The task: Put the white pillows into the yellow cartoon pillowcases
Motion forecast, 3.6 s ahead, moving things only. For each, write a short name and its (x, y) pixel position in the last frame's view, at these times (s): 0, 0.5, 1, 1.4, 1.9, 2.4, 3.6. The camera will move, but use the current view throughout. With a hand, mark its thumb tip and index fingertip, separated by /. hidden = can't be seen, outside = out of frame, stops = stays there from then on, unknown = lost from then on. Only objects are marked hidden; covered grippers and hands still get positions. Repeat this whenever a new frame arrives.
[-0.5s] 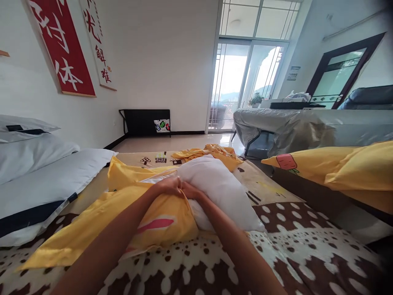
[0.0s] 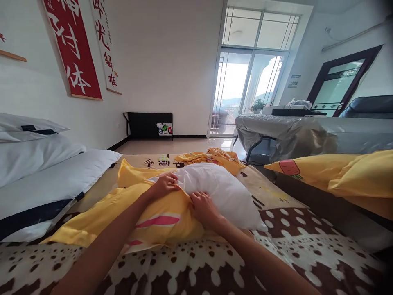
yellow cartoon pillowcase: (138, 213) (139, 220) (144, 208) (158, 190) (161, 189) (141, 215) hidden
white pillow: (218, 195) (214, 193) (213, 190) (216, 186) (218, 180) (201, 196) (226, 193)
left hand: (181, 188)/(175, 192) (178, 194)/(175, 191) (170, 242)/(180, 228) (149, 189)/(152, 189) (140, 184)/(144, 186) (142, 247)/(142, 244) unknown
right hand: (191, 202)/(191, 203) (197, 210)/(196, 212) (198, 198)/(199, 201) (191, 189)/(195, 193) (198, 184)/(201, 187) (190, 180)/(189, 180) (190, 213)/(182, 203)

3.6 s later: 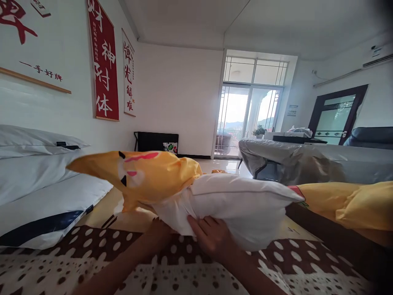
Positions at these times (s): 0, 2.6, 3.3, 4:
yellow cartoon pillowcase: hidden (177, 184) (190, 190) (197, 199)
white pillow: (227, 209) (200, 239) (187, 243) (187, 243)
right hand: (195, 227)/(189, 217) (200, 182)/(194, 177) (206, 191)/(209, 195) (197, 234)/(190, 219)

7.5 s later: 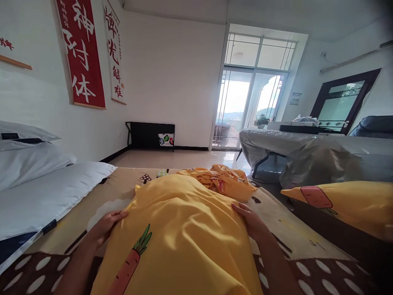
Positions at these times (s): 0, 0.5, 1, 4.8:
yellow cartoon pillowcase: (179, 231) (177, 232) (176, 230) (166, 217)
left hand: (131, 211)/(131, 216) (113, 200)/(124, 204) unknown
right hand: (229, 205)/(225, 203) (237, 203)/(234, 203) (233, 227)/(242, 233) (246, 181)/(243, 185)

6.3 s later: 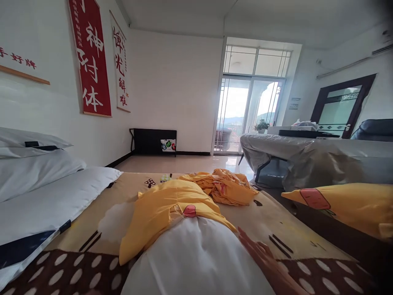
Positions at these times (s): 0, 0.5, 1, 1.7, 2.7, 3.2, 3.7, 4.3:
white pillow: (193, 258) (189, 238) (191, 223) (185, 256) (181, 246) (176, 246) (186, 265) (174, 260)
left hand: (109, 288)/(121, 281) (139, 200)/(131, 201) (131, 208)/(131, 189) (184, 253)/(190, 260) (180, 219)/(173, 237) (156, 208)/(147, 228) (191, 238)/(180, 248) (207, 284)/outside
right hand: (249, 264)/(237, 236) (239, 188)/(229, 197) (263, 191)/(253, 197) (185, 224)/(196, 238) (182, 259)/(174, 257) unknown

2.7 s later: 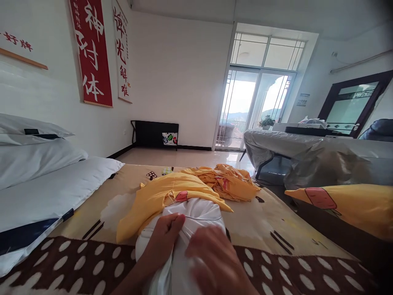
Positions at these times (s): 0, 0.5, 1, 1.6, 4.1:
white pillow: (184, 242) (181, 242) (188, 260) (176, 255) (197, 260)
left hand: (184, 215)/(177, 232) (159, 203)/(150, 224) (194, 233)/(183, 243) (213, 282)/outside (183, 231)/(190, 213)

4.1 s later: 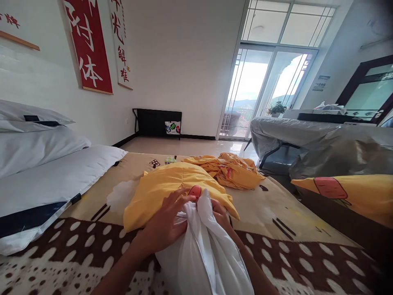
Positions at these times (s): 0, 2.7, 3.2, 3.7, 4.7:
yellow cartoon pillowcase: (172, 184) hidden (175, 191) (178, 189) (174, 175)
white pillow: (200, 244) (189, 238) (210, 229) (212, 229) (213, 198)

